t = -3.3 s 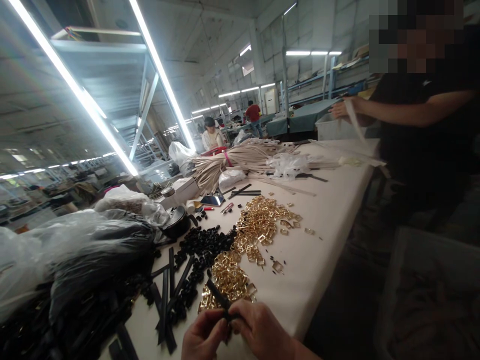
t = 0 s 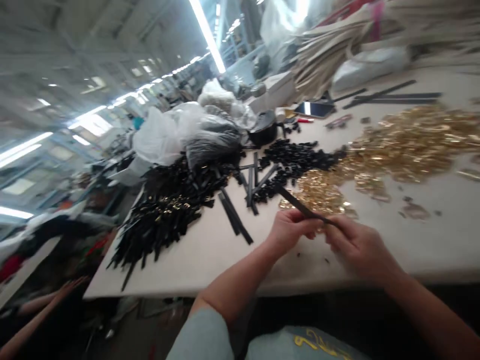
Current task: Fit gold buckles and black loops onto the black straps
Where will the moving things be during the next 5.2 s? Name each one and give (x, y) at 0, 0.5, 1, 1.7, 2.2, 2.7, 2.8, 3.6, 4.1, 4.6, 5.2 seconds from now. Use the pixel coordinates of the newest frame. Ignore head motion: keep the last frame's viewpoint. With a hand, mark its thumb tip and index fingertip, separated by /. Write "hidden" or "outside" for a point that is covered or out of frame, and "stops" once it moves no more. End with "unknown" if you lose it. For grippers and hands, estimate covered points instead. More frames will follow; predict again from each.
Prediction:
black strap with gold buckle: (305, 209) (295, 211) (300, 214) (290, 212) (257, 206) hidden hidden hidden hidden hidden hidden
black strap: (239, 219) (239, 219) (239, 219) (239, 219) (239, 219) (239, 219) (239, 219) (223, 220) (289, 208) (302, 216) (357, 207)
left hand: (320, 222)/(317, 220) (314, 219)/(311, 217) (318, 225)/(316, 222) (316, 228)/(315, 219) (269, 207)/(269, 202) (137, 220)/(142, 216) (139, 219)/(146, 216) (227, 206)/(222, 198) (286, 200)/(278, 199) (286, 202)/(281, 198) (324, 232)/(321, 230)
right hand: (320, 226)/(319, 232) (317, 227)/(315, 237) (318, 225)/(321, 236) (317, 229)/(319, 238) (319, 225)/(312, 217) (315, 227)/(310, 221) (314, 226)/(310, 221) (317, 226)/(309, 223) (308, 222)/(301, 215) (320, 226)/(316, 217) (344, 203)/(347, 203)

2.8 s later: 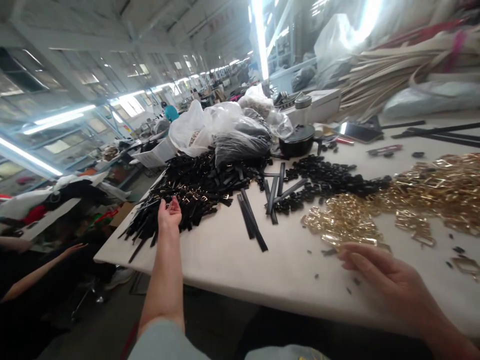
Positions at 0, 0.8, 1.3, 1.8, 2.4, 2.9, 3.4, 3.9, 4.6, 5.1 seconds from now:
black strap: (255, 223) (244, 220) (323, 227) (335, 240) (411, 247) (385, 268) (397, 275) (417, 279) (421, 283) (435, 290)
left hand: (165, 199)/(172, 197) (249, 208)/(245, 199) (321, 218)/(309, 215) (320, 220)/(312, 215) (363, 262)/(355, 260) (352, 255)/(346, 260) (346, 249)/(342, 253) (355, 266)/(352, 255) (357, 250)/(341, 237) (348, 253)/(346, 252)
right hand: (349, 253)/(342, 247) (354, 254)/(341, 249) (343, 247)/(333, 238) (356, 255)/(351, 245) (397, 238)/(396, 240) (355, 261)/(350, 249) (354, 259)/(354, 260) (368, 257)/(367, 259) (356, 255)/(350, 248) (369, 253)/(363, 253)

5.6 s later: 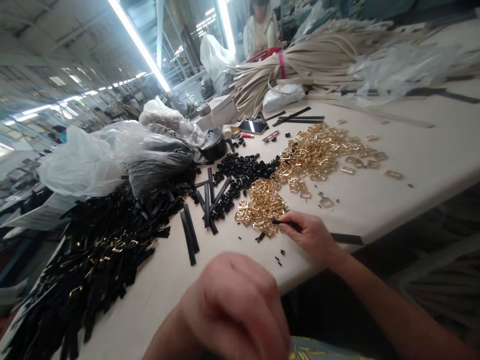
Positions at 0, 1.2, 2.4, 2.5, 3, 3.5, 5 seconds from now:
black strap: (317, 232) (317, 232) (300, 230) (299, 231) (301, 234) (304, 232) (297, 234)
small black loop: hidden (197, 207) (260, 223) (261, 225) (263, 231) (265, 225) (262, 229)
left hand: (259, 281)/(254, 278) (199, 210)/(200, 210) (260, 222)/(254, 219) (262, 223)/(256, 221) (264, 231)/(260, 228) (263, 227)/(261, 220) (262, 227)/(258, 230)
right hand: (281, 225)/(279, 225) (279, 225)/(276, 225) (268, 225)/(265, 224) (268, 227)/(265, 227) (269, 234)/(270, 239) (272, 228)/(271, 231) (264, 233)/(267, 230)

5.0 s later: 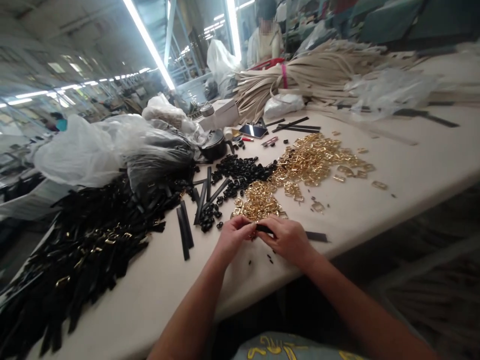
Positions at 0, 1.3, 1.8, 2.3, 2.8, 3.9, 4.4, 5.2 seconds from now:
black strap: (289, 233) (285, 230) (288, 228) (286, 228) (288, 228) (282, 229) (278, 231) (283, 232)
gold buckle: hidden hidden hidden (233, 216) (237, 214) (243, 219) (239, 218) (252, 216)
left hand: (257, 225)/(252, 228) (229, 215)/(227, 219) (221, 226)/(219, 221) (234, 216)/(232, 215) (239, 212)/(235, 211) (242, 213)/(242, 209) (242, 211)/(238, 206) (249, 216)/(248, 217)
right hand: (258, 230)/(261, 228) (263, 227)/(260, 223) (265, 224)/(262, 219) (265, 225)/(261, 221) (264, 225)/(261, 221) (259, 227)/(256, 222) (255, 227)/(254, 225) (258, 222)/(257, 226)

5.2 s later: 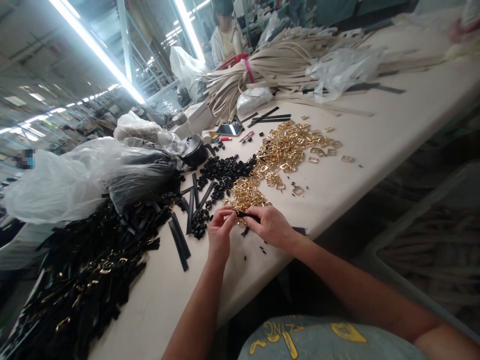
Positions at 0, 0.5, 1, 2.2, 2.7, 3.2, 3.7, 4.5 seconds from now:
black strap: (269, 222) (269, 221) (270, 222) (264, 223) (253, 219) (246, 216) (248, 214) (259, 210)
left hand: (234, 214)/(234, 216) (232, 215)/(232, 215) (233, 213)/(232, 214) (239, 217)/(235, 220) (242, 218)/(239, 222) (240, 216)/(230, 206) (240, 216)/(238, 214) (248, 224)/(244, 222)
right hand: (245, 218)/(245, 222) (246, 218)/(246, 222) (246, 220)/(247, 223) (249, 223)/(250, 227) (248, 223)/(250, 229) (245, 220)/(245, 222) (245, 214)/(251, 219) (242, 211)/(254, 214)

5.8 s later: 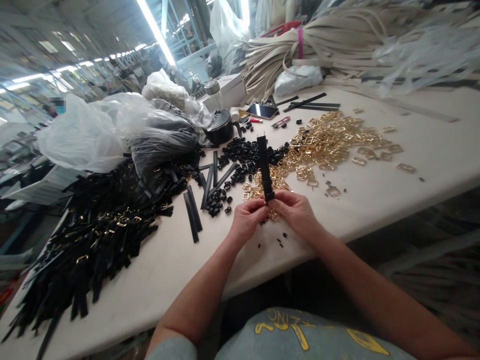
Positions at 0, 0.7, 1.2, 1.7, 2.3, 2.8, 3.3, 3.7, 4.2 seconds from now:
black strap: (265, 172) (251, 189) (254, 187) (256, 193) (249, 185) (249, 190) (247, 197) (251, 194) (216, 192)
gold buckle: (270, 210) (270, 207) hidden hidden hidden hidden hidden hidden (239, 196)
small black loop: hidden (231, 210) (256, 202) (258, 203) (260, 202) (260, 202) (263, 202) (264, 203) hidden
left hand: (272, 207)/(270, 206) (230, 210)/(233, 210) (256, 202)/(255, 199) (257, 202)/(254, 201) (261, 208)/(260, 204) (248, 196)/(247, 198) (260, 203)/(254, 200) (264, 204)/(260, 202) (230, 193)/(229, 195)
right hand: (269, 200)/(264, 199) (265, 208)/(267, 210) (267, 205)/(264, 207) (263, 209)/(262, 212) (262, 214)/(257, 207) (266, 209)/(267, 211) (269, 208)/(270, 211) (268, 210)/(268, 212) (270, 199)/(270, 195)

